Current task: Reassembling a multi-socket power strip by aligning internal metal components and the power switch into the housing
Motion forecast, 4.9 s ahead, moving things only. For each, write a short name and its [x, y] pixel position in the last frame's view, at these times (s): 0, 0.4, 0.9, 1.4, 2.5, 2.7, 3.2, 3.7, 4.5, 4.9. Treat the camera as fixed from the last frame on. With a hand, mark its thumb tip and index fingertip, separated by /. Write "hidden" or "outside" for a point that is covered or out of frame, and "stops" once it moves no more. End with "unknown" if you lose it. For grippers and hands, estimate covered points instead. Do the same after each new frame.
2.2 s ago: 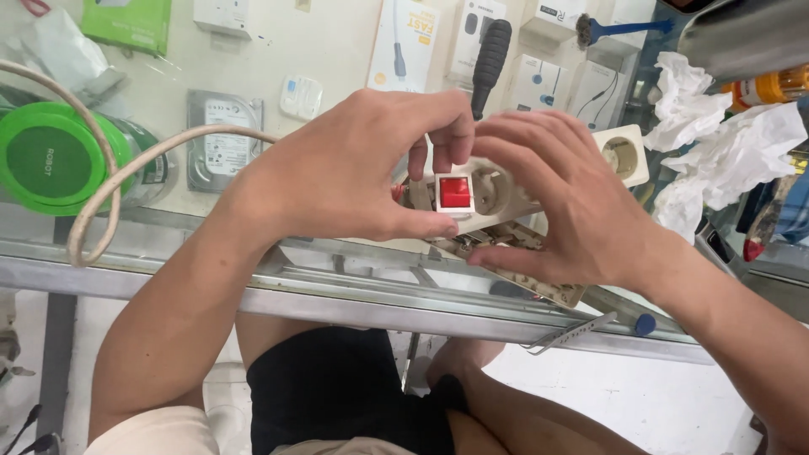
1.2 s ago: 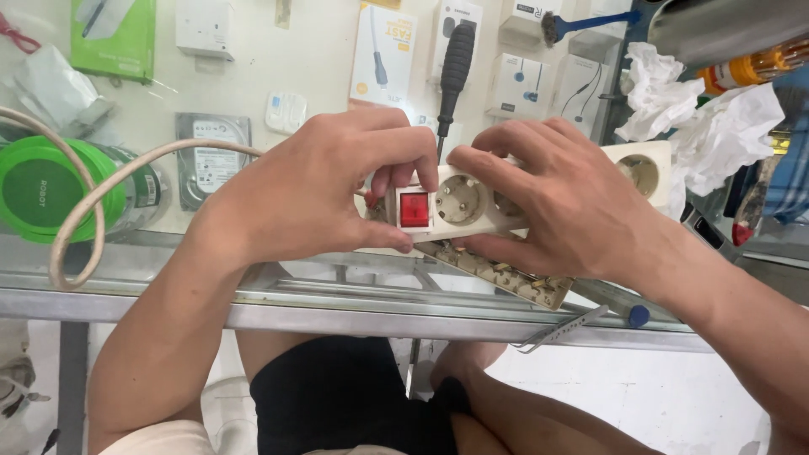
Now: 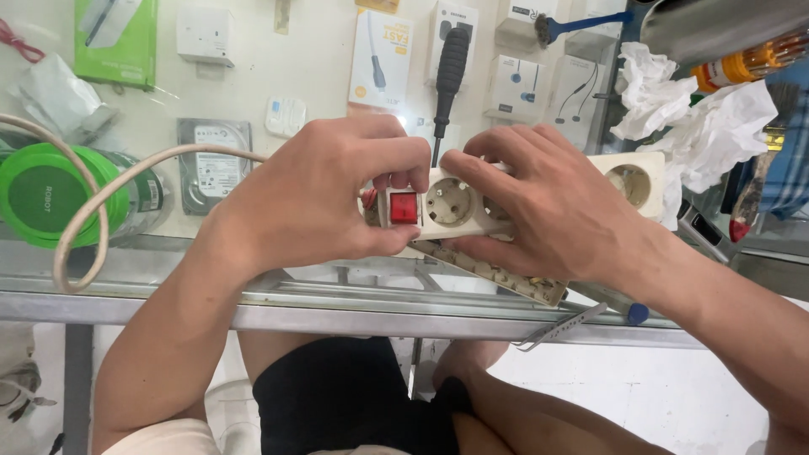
white power strip top cover: [521, 193] [522, 195] [526, 195] [527, 192] [537, 205] [535, 203] [529, 200] [524, 199] [493, 199] [496, 197]
red rocker switch: [403, 207] [407, 206] [408, 202] [407, 196] [407, 205] [411, 202] [416, 192] [416, 194] [429, 195] [429, 198]
left hand: [412, 229]/[411, 197] [414, 227]/[413, 197] [420, 230]/[416, 191] [413, 221]/[421, 184] [413, 222]/[410, 198] [419, 222]/[417, 193] [419, 207]/[431, 179] [426, 212]/[429, 182] [440, 231]/[386, 194] [434, 227]/[395, 189]
right hand: [446, 248]/[446, 166] [445, 246]/[449, 166] [446, 244]/[452, 161] [451, 242]/[457, 154] [441, 252]/[458, 166] [445, 248]/[460, 161] [453, 247]/[466, 156] [449, 244]/[466, 158] [458, 244]/[442, 195] [450, 237]/[438, 202]

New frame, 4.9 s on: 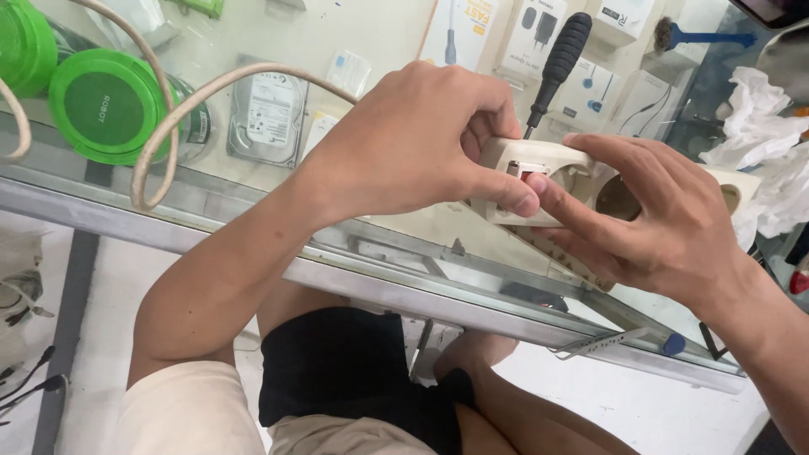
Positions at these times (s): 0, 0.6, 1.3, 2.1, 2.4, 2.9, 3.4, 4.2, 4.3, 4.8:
white power strip top cover: [609, 193] [616, 192] [592, 193] [578, 202] [582, 205] [629, 204] [626, 214] [617, 209] [604, 206] [601, 205]
red rocker switch: [531, 181] [531, 177] [551, 178] [541, 191] [548, 193] [547, 183] [542, 201] [554, 190] [555, 188] [543, 185]
left hand: [541, 211]/[499, 164] [543, 216]/[506, 158] [517, 221]/[528, 140] [499, 228]/[524, 156] [504, 226]/[522, 155] [507, 222]/[520, 150] [530, 187]/[511, 169] [502, 219]/[523, 156] [499, 215]/[511, 154] [500, 228]/[512, 153]
right hand: [528, 227]/[540, 187] [532, 215]/[540, 184] [538, 216]/[566, 148] [524, 211]/[561, 167] [528, 210]/[563, 157] [549, 206]/[563, 144] [457, 244]/[448, 221] [545, 162]/[530, 128] [523, 190]/[547, 136] [530, 203]/[553, 153]

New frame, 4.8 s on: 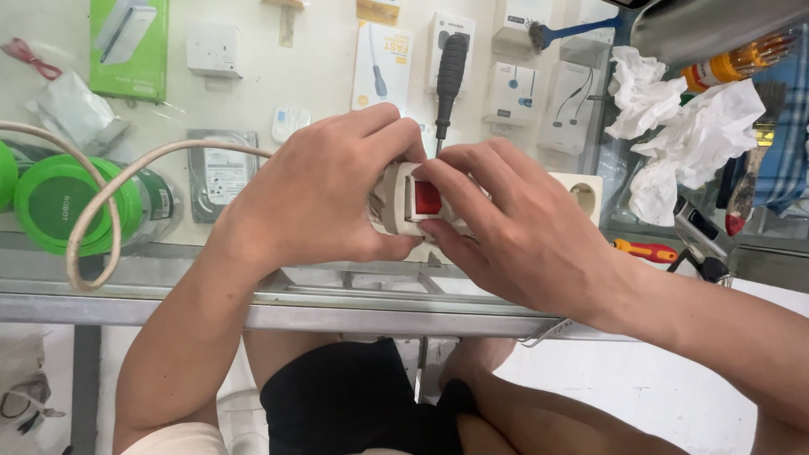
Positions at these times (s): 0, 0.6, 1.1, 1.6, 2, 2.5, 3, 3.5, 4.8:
white power strip top cover: [487, 202] [473, 211] [471, 208] [477, 215] [480, 208] [453, 208] [459, 206] [460, 208] [457, 226]
red rocker switch: [426, 197] [426, 208] [435, 195] [433, 209] [436, 195] [410, 187] [411, 183] [403, 193] [400, 192]
left hand: [415, 241]/[404, 174] [412, 249]/[404, 178] [415, 252]/[407, 178] [415, 265]/[408, 185] [428, 249]/[417, 176] [400, 233]/[400, 177] [389, 237]/[395, 172] [397, 237]/[392, 172] [399, 253]/[394, 182]
right hand: [422, 214]/[424, 169] [421, 231]/[418, 167] [439, 221]/[426, 173] [443, 224]/[423, 178] [439, 213]/[432, 169] [416, 204]/[400, 169] [415, 202]/[401, 161] [405, 215]/[417, 197] [422, 211]/[388, 202]

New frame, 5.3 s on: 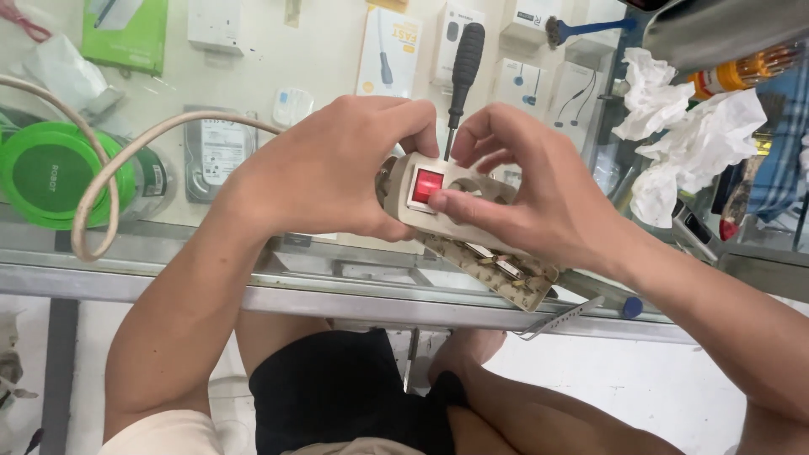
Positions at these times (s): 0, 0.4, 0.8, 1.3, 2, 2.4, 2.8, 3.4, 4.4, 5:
white power strip top cover: [493, 205] [496, 214] [492, 213] [494, 215] [500, 218] [500, 219] [507, 218] [517, 229] [506, 234] [512, 228]
red rocker switch: [426, 187] [430, 190] [430, 186] [432, 186] [427, 189] [427, 182] [425, 184] [417, 191] [413, 197] [429, 199]
left hand: [405, 240]/[411, 165] [408, 237]/[416, 168] [415, 235]/[424, 168] [450, 222]/[435, 166] [457, 210]/[414, 173] [455, 198]/[412, 173] [437, 220]/[448, 163] [423, 212]/[437, 188] [418, 222]/[416, 203] [432, 243]/[432, 160]
right hand: [432, 202]/[453, 166] [432, 200]/[433, 197] [436, 197]/[429, 193] [438, 197]/[437, 197] [434, 197]/[425, 195] [437, 190]/[424, 193] [444, 189]/[424, 199] [435, 181]/[425, 214] [436, 192]/[412, 200] [446, 190]/[422, 185]

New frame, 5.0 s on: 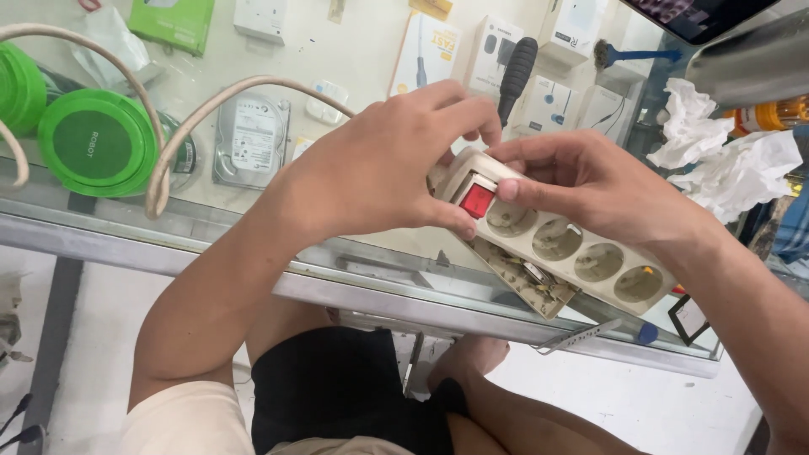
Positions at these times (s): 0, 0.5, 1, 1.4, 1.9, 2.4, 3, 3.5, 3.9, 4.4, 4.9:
white power strip top cover: [556, 238] [564, 235] [572, 227] [571, 229] [566, 228] [561, 230] [554, 227] [558, 222] [558, 216] [588, 236] [568, 194]
red rocker switch: [477, 201] [491, 194] [497, 181] [495, 181] [497, 185] [492, 185] [491, 180] [500, 188] [497, 191] [502, 154] hidden
left hand: [475, 245]/[487, 163] [487, 217]/[475, 171] [497, 204]/[492, 152] [489, 202]/[486, 156] [488, 186]/[492, 159] [488, 188]/[483, 160] [487, 186]/[476, 160] [482, 194]/[478, 165] [489, 178]/[477, 169] [488, 213]/[507, 151] [489, 189]/[468, 155]
right hand: [497, 193]/[467, 187] [503, 190]/[471, 179] [509, 174]/[480, 167] [510, 176]/[481, 166] [508, 173]/[496, 175] [502, 173]/[499, 178] [507, 178]/[503, 165] [486, 200]/[491, 193] [486, 222]/[489, 168] [503, 213]/[496, 171] [522, 198]/[494, 152]

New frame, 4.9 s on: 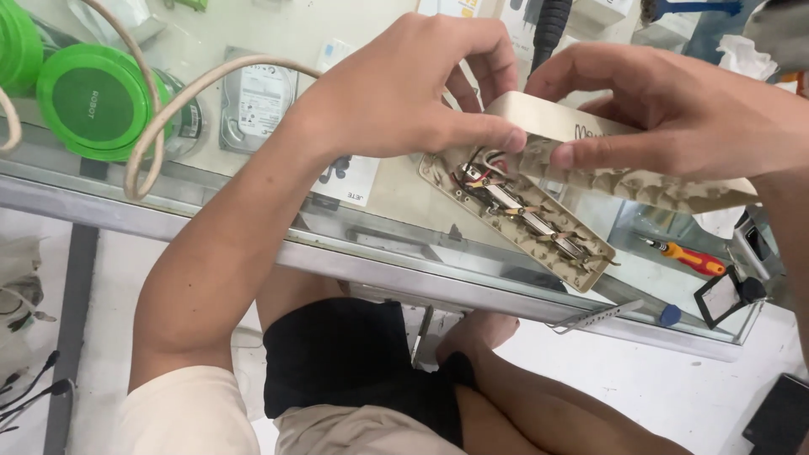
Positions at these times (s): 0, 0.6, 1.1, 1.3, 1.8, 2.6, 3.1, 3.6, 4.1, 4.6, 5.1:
white power strip top cover: [613, 154] [597, 144] [608, 145] [605, 146] [583, 140] [565, 134] [564, 140] [569, 138] [569, 139] [560, 135] [584, 161]
left hand: [524, 148]/[501, 107] [494, 161]/[503, 98] [497, 157]/[508, 110] [499, 160]/[512, 112] [496, 163]/[509, 104] [475, 157]/[489, 109] [476, 165]/[484, 108] [470, 149]/[494, 94] [485, 148]/[498, 87] [474, 151]/[497, 91] [460, 119]/[523, 81]
right hand: [557, 160]/[527, 108] [528, 141]/[524, 112] [533, 146]/[524, 124] [534, 150]/[519, 125] [553, 140]/[535, 107] [536, 136]/[528, 96] [531, 146]/[524, 102] [526, 159]/[519, 102] [531, 152]/[520, 112] [534, 173]/[546, 96] [554, 207]/[570, 121]

